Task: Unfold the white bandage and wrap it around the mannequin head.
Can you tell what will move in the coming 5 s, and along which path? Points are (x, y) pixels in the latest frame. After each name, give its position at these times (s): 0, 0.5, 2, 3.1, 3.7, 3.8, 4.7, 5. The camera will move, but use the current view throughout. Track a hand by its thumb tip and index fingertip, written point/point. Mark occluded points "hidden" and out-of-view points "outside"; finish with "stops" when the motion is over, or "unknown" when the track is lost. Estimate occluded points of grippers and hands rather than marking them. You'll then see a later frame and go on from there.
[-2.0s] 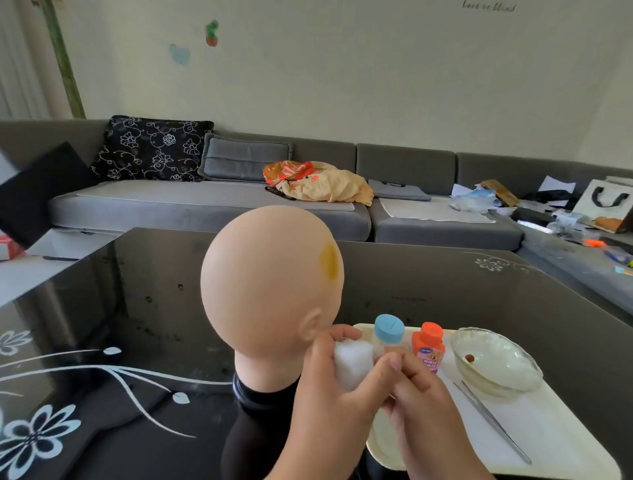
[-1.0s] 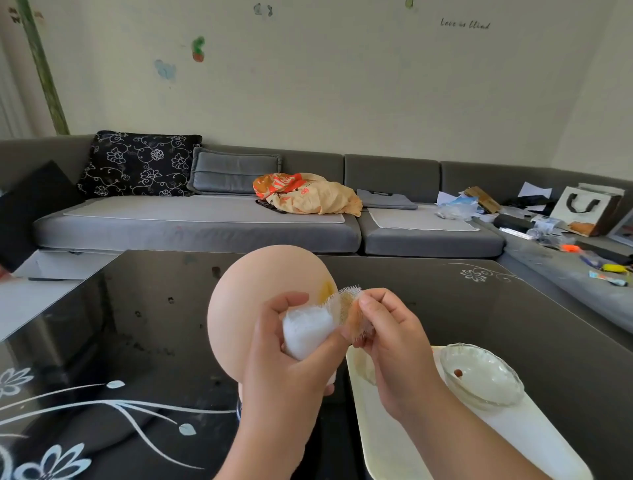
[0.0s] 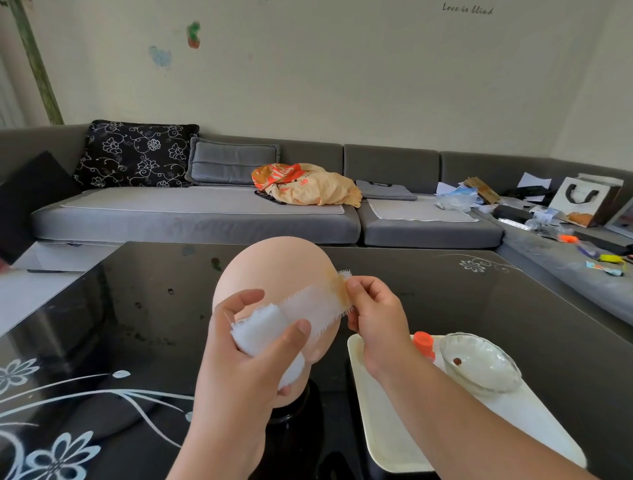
white gauze bandage roll: (265, 338) (246, 341) (199, 320) (199, 291) (215, 268) (216, 266) (249, 242) (265, 240)
left hand: (312, 328)/(267, 288) (280, 340)/(244, 294) (179, 321)/(187, 307) (187, 297)/(196, 274) (201, 254)/(210, 276) (208, 247)/(212, 272) (266, 224)/(250, 241) (269, 239)/(266, 242)
right hand: (351, 278)/(343, 281) (344, 276)/(337, 278) (338, 276)/(332, 275) (306, 305)/(330, 274) stops

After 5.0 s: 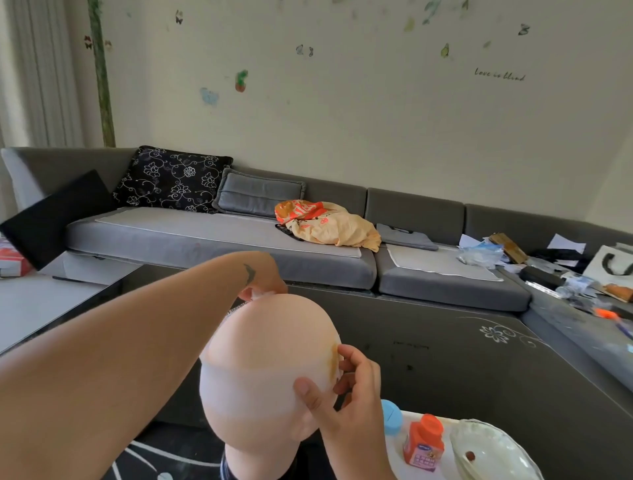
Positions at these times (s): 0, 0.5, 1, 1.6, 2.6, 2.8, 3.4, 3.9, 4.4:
white gauze bandage roll: (268, 296) (295, 296) (321, 295) (344, 311) (362, 336) (364, 339) (357, 348) (366, 348) (381, 368)
left hand: (275, 292)/(272, 293) (301, 296)/(290, 297) (312, 299)/(321, 286) (343, 312)/(340, 297) (352, 337)/(369, 320) (357, 342)/(376, 327) (341, 364)/(377, 339) (342, 366)/(376, 323) (339, 365)/(363, 343)
right hand: (298, 385)/(332, 346) (298, 385)/(333, 346) (298, 386)/(333, 346) (296, 383)/(335, 345) (300, 385)/(337, 345) (299, 385)/(336, 345) (342, 365)/(381, 328) (332, 356)/(361, 313) (347, 380)/(366, 353)

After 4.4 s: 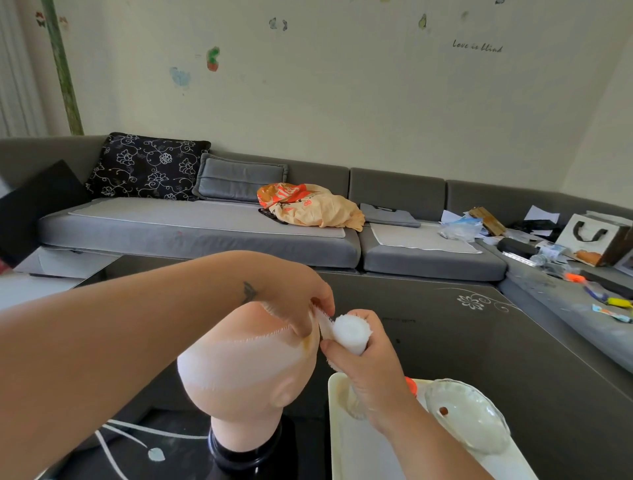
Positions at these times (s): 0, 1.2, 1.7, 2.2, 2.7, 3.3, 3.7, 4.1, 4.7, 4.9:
white gauze bandage roll: (351, 334) (316, 360) (298, 374) (268, 387) (219, 394) (167, 398) (143, 388) (137, 367) (146, 341) (158, 333)
left hand: (312, 334)/(336, 314) (294, 286)/(307, 293) (277, 392)/(283, 373) (254, 417)/(253, 377) (239, 419)/(231, 366) (226, 393)/(180, 351) (199, 390)/(153, 341) (191, 373)/(141, 323) (167, 352)/(137, 306) (171, 347)/(147, 304)
right hand: (319, 346)/(337, 322) (288, 377)/(298, 350) (262, 381)/(285, 354) (237, 394)/(263, 361) (201, 425)/(228, 387) (201, 433)/(202, 391) (174, 433)/(192, 377) (222, 396)/(240, 349) (231, 366)/(267, 303) (226, 359)/(268, 288)

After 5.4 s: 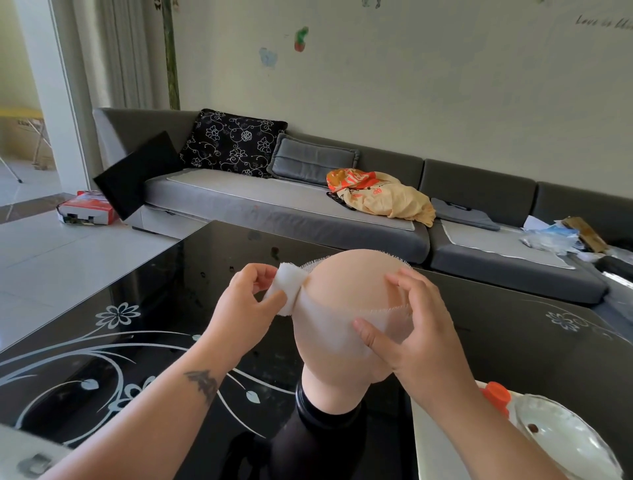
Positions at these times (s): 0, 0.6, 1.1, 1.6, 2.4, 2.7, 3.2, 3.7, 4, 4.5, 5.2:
white gauze bandage roll: (286, 288) (289, 281) (302, 271) (304, 263) (333, 250) (343, 248) (360, 249) (378, 254) (390, 257) (409, 263) (430, 272)
left hand: (280, 291)/(279, 273) (296, 298)/(295, 273) (306, 292)/(307, 268) (311, 282)/(321, 261) (320, 258)/(332, 252) (345, 235)/(343, 252) (386, 236)/(365, 245) (388, 248)/(369, 247) (399, 257)/(381, 255) (405, 266)/(422, 258) (424, 265)/(425, 255)
right hand: (354, 319)/(384, 268) (357, 321)/(385, 272) (356, 320)/(386, 271) (353, 322)/(385, 270) (355, 324)/(384, 274) (356, 326)/(385, 275) (352, 328)/(383, 273) (354, 323)/(391, 271) (357, 319)/(387, 272) (420, 276)/(433, 248) (403, 273)/(413, 256)

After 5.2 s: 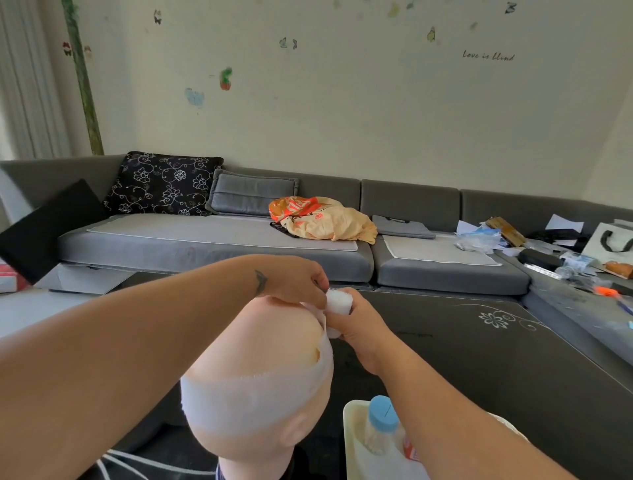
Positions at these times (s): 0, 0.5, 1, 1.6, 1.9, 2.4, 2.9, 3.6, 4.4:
white gauze bandage roll: (338, 307) (348, 318) (354, 327) (363, 337) (369, 346) (373, 361) (360, 378) (346, 402) (321, 453)
left hand: (329, 302)/(333, 289) (341, 317)/(344, 303) (350, 333)/(353, 307) (348, 337)/(347, 334) (355, 348)/(355, 344) (352, 359)/(361, 356) (342, 366)/(352, 373) (325, 395)/(316, 402) (294, 444)/(263, 435)
right hand: (310, 314)/(321, 292) (323, 320)/(335, 300) (327, 326)/(346, 309) (331, 329)/(354, 316) (340, 344)/(358, 323) (343, 368)/(357, 342) (325, 385)/(346, 359) (305, 412)/(333, 364) (279, 467)/(299, 419)

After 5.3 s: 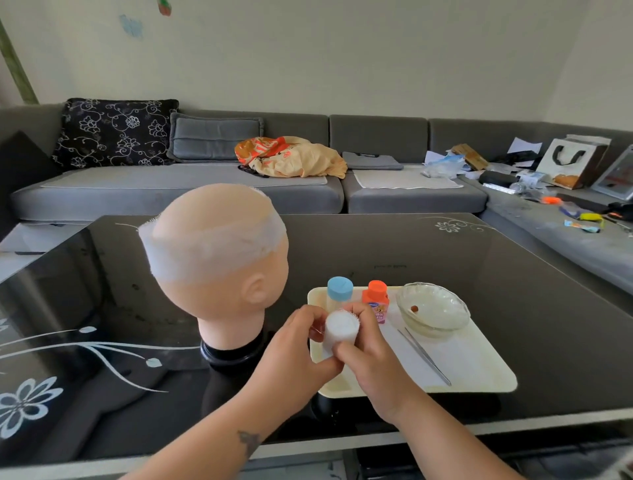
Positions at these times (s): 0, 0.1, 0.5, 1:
white gauze bandage roll: (340, 332) (343, 336) (348, 334) (357, 341)
left hand: (344, 358)/(337, 326) (346, 359)/(340, 332) (353, 351)/(345, 332) (356, 346)/(348, 332)
right hand: (333, 347)/(331, 319) (334, 348)/(335, 319) (344, 340)/(348, 313) (353, 341)/(352, 323)

